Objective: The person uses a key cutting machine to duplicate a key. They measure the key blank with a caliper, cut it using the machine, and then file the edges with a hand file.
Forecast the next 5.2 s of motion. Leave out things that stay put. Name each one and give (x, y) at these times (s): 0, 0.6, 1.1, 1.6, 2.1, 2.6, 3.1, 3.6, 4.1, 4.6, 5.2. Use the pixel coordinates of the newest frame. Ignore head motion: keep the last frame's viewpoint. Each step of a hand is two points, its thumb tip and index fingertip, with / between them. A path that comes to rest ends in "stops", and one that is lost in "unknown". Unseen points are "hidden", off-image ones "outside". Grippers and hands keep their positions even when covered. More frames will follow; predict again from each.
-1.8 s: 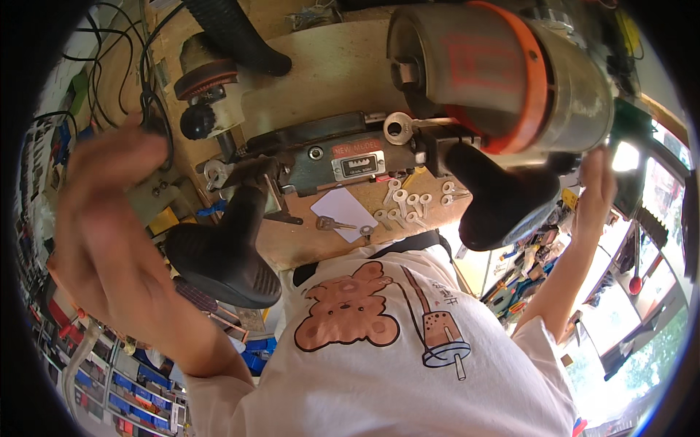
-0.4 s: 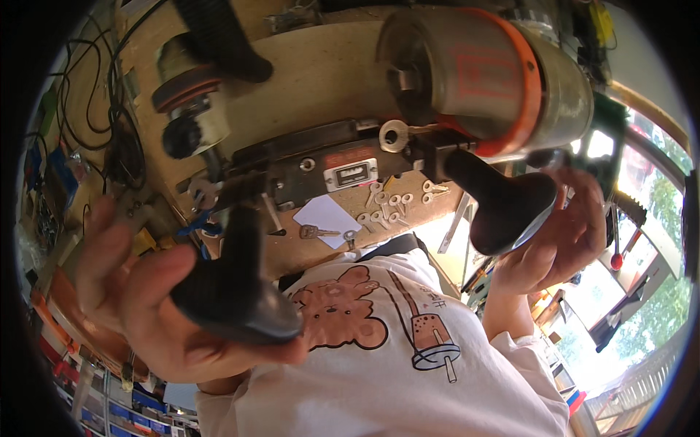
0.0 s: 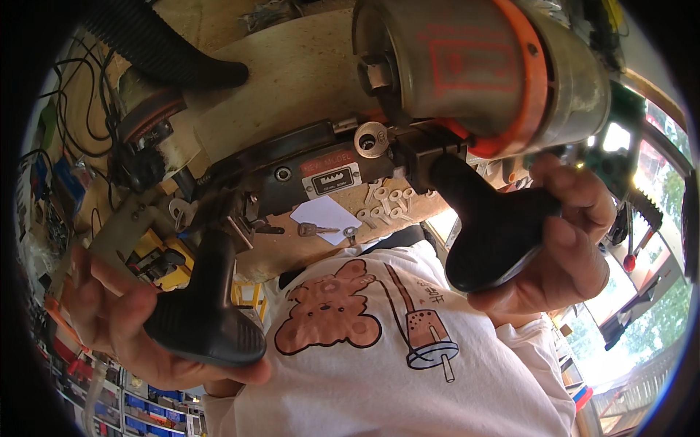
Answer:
key cutting machine carriage with two black clamp handles: (317, 177) (319, 176) (315, 182) (317, 181) (318, 176) (323, 170) (347, 162) (341, 167) stops
left hand: (225, 381)/(127, 267) (243, 376)/(142, 253) (251, 377)/(147, 258) (265, 373)/(149, 263) (263, 372)/(133, 242) (304, 347)/(68, 249) (311, 342)/(54, 269) (306, 340)/(55, 263) (315, 338)/(56, 260) (305, 338)/(50, 251) (300, 343)/(56, 242)
right hand: (449, 322)/(554, 224) (594, 213)/(597, 188) (580, 126)/(575, 111) (364, 194)/(363, 180) (441, 233)/(442, 216) (577, 143)/(559, 122) (576, 138)/(564, 118) (577, 147)/(575, 125) (571, 147)/(571, 126) (574, 139)/(565, 119) (571, 140)/(555, 128)

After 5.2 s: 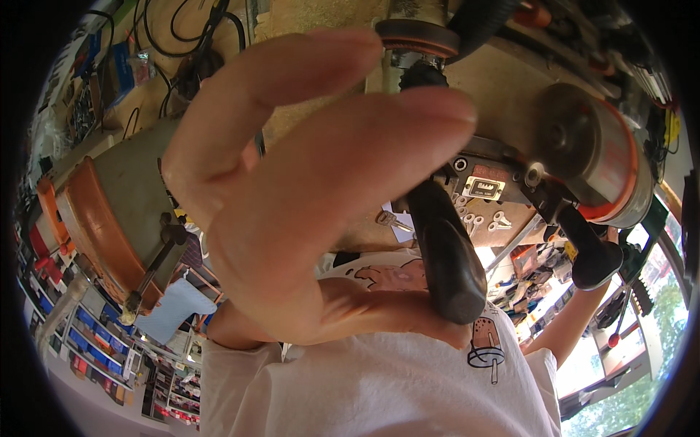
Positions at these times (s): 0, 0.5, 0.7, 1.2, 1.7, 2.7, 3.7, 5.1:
key cutting machine carriage with two black clamp handles: (475, 179) (475, 180) (469, 180) (439, 178) (441, 178) (470, 178) (473, 175) (476, 174)
left hand: (450, 317)/(345, 30) (446, 330)/(354, 21) (451, 332)/(378, 28) (443, 325)/(396, 140) (436, 339)/(399, 178) (411, 312)/(393, 176) (434, 333)/(425, 188) (431, 336)/(420, 188)
right hand: (604, 225)/(596, 211) (607, 221)/(596, 208) (608, 221)/(597, 209) (605, 203)/(591, 196) (609, 208)/(596, 198) (610, 228)/(608, 205) (600, 234)/(603, 207) (605, 230)/(600, 209)

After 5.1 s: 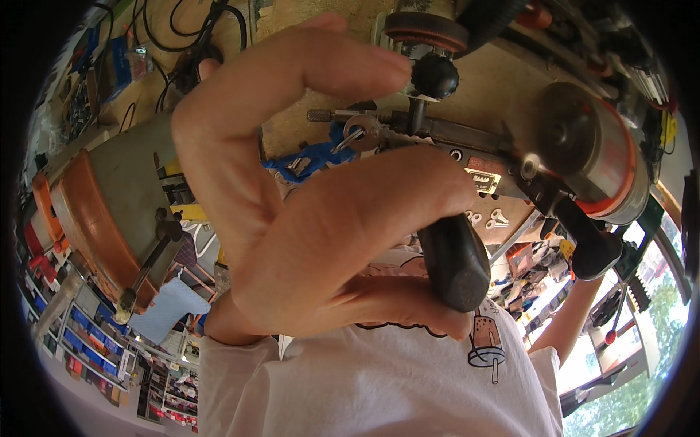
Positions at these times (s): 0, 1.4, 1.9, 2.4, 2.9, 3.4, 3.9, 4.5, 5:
key cutting machine carriage with two black clamp handles: (475, 172) (435, 172) (460, 172) (462, 171) (429, 172) (430, 173) (435, 174) (424, 176) (427, 173)
left hand: (436, 330)/(432, 176) (426, 337)/(394, 155) (431, 334)/(400, 180) (432, 329)/(396, 180) (418, 336)/(385, 148) (420, 339)/(381, 155) (418, 332)/(375, 155) (418, 323)/(378, 184) (427, 318)/(370, 182)
right hand: (601, 229)/(596, 208) (604, 198)/(591, 189) (598, 228)/(594, 207) (597, 225)/(594, 206) (598, 205)/(590, 189) (601, 230)/(595, 201) (602, 220)/(590, 206) (601, 210)/(589, 203) (604, 217)/(589, 205)

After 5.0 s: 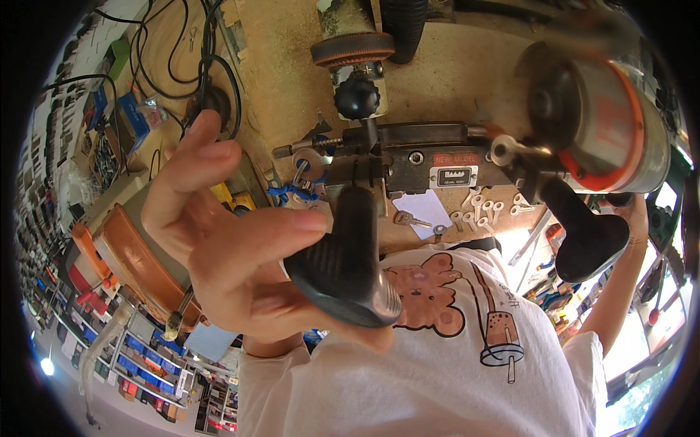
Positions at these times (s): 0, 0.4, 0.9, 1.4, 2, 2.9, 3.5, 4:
key cutting machine carriage with two black clamp handles: (435, 170) (435, 170) (435, 173) (417, 170) (475, 187) (463, 168) (455, 165) (451, 165)
left hand: (410, 324)/(306, 216) (398, 333)/(299, 209) (397, 333)/(292, 192) (382, 342)/(267, 194) (398, 338)/(269, 208) (418, 341)/(273, 159) (436, 338)/(257, 153) (405, 350)/(252, 165)
right hand: (635, 182)/(618, 171) (637, 170)/(621, 163) (636, 143)/(622, 140) (633, 158)/(618, 153) (618, 200)/(623, 182) (626, 202)/(633, 166) (639, 176)/(617, 157) (635, 184)/(616, 164)

